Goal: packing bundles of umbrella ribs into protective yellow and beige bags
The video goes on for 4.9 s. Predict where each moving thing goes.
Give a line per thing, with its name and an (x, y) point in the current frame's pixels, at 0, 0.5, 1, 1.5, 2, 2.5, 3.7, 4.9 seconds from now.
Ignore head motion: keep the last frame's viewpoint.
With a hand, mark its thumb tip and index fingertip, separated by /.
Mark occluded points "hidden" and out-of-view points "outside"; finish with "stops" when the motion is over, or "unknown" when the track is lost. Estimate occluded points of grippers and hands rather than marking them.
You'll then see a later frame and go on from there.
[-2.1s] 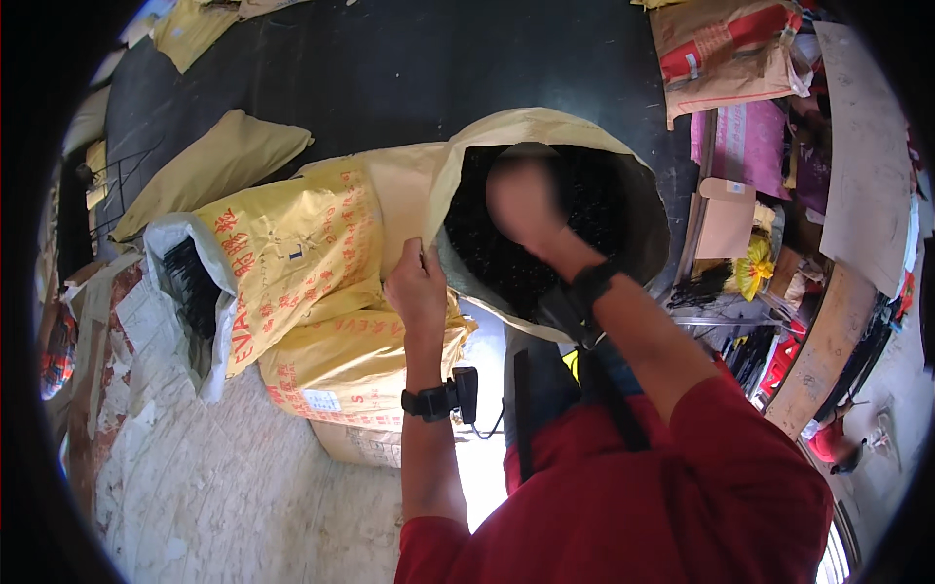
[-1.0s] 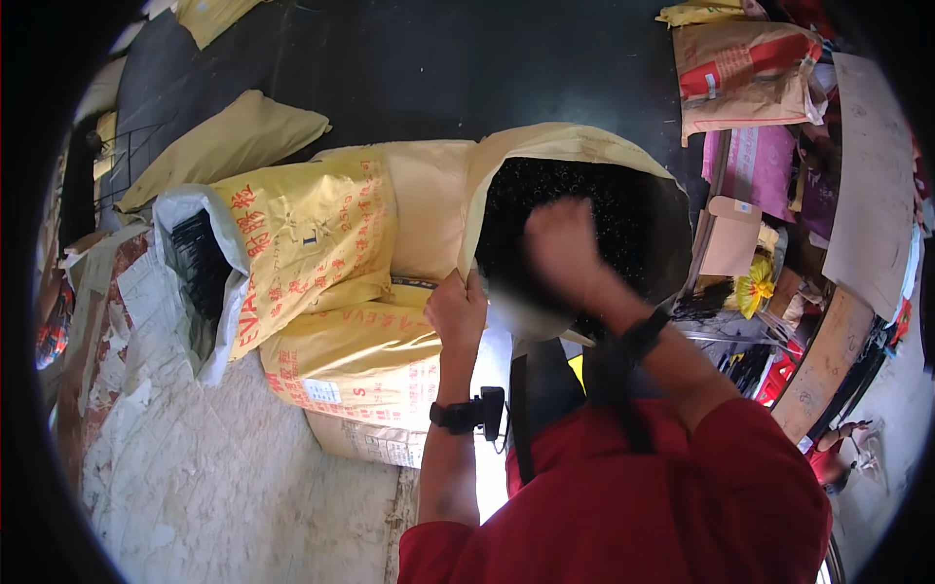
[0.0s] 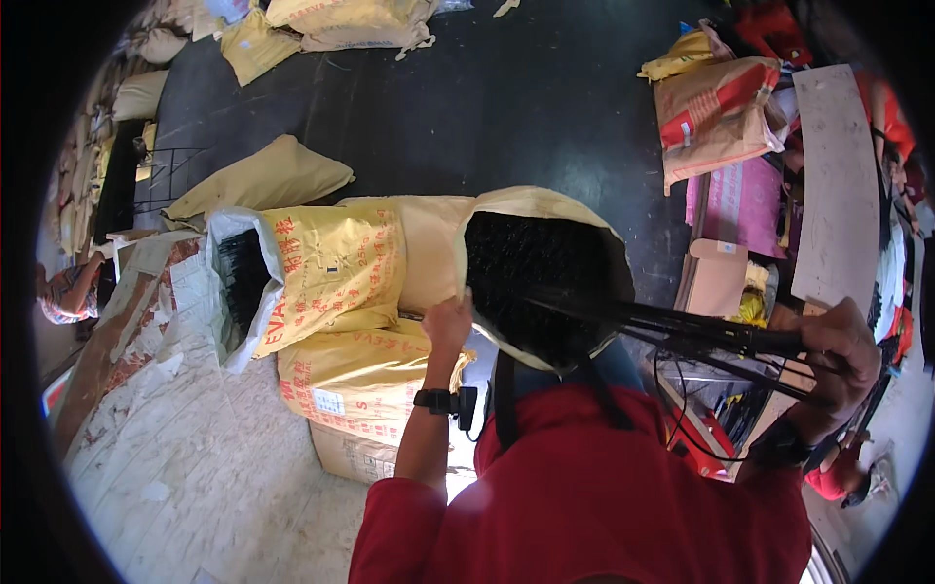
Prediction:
open beige sack of umbrella ribs: (541, 274) (588, 257) (608, 241) (616, 212) (598, 237) (571, 271) (567, 317) (566, 313)
bundle of black umbrella ribs: (672, 327) (735, 272) (786, 274) (687, 221) hidden hidden hidden hidden
left hand: (471, 296)/(461, 309) (537, 312)/(527, 317) (518, 265)/(505, 277) (550, 248)/(532, 260) (507, 277)/(493, 284) (494, 348)/(486, 350) (502, 338)/(495, 314) (526, 362)/(519, 373)
right hand: (809, 366)/(810, 339) (865, 263)/(858, 257) (854, 286)/(852, 267) (701, 229)/(698, 219) (658, 222)/(672, 199) (660, 271)/(672, 275) (647, 267)/(649, 260) (584, 358)/(610, 322)

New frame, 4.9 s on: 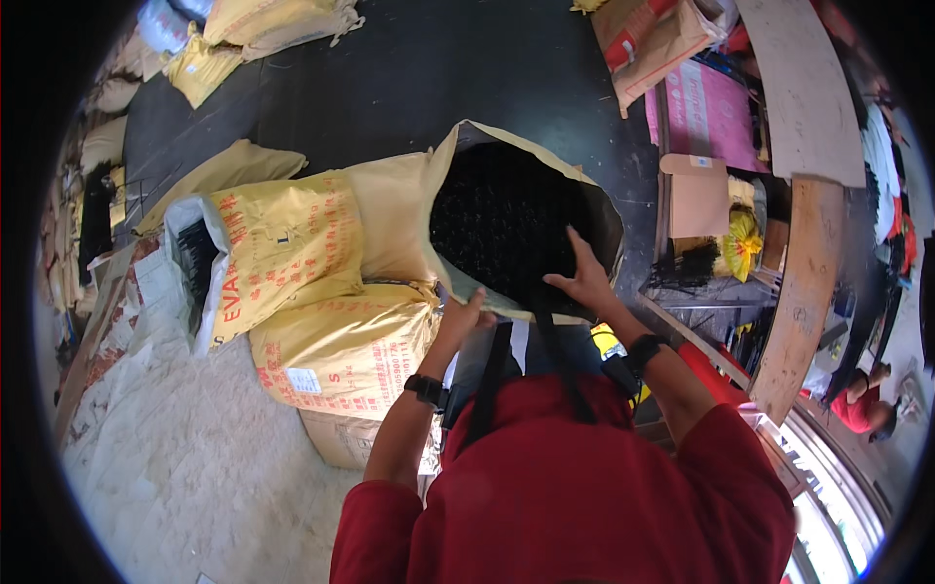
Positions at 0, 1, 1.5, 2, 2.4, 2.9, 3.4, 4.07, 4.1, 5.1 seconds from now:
open beige sack of umbrella ribs: (519, 226) (514, 223) (508, 224) (515, 227) (515, 229) (502, 233) (498, 233) (491, 224) (494, 224) (501, 226)
left hand: (486, 288)/(484, 304) (481, 288)/(483, 295) (479, 286)/(483, 297) (484, 298)/(481, 305) (508, 313)/(506, 328) (493, 329)/(492, 345) (493, 326)/(494, 342) stops
right hand: (550, 274)/(570, 227) (571, 269)/(589, 239) (522, 290)/(518, 270) (566, 256)/(571, 250) (593, 291)/(595, 271) (550, 262)/(569, 247) (556, 294)/(573, 267) (548, 300)/(550, 289) (555, 290)/(557, 280) (539, 315)/(514, 301)

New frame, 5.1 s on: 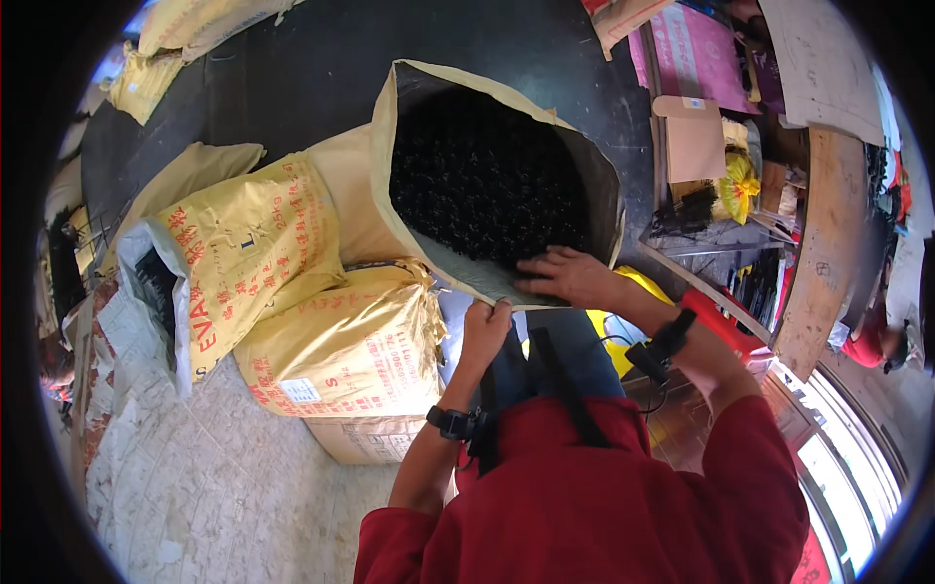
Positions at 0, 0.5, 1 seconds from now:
right hand: (553, 287)/(524, 274) (538, 292)/(541, 287) (553, 287)/(544, 278)

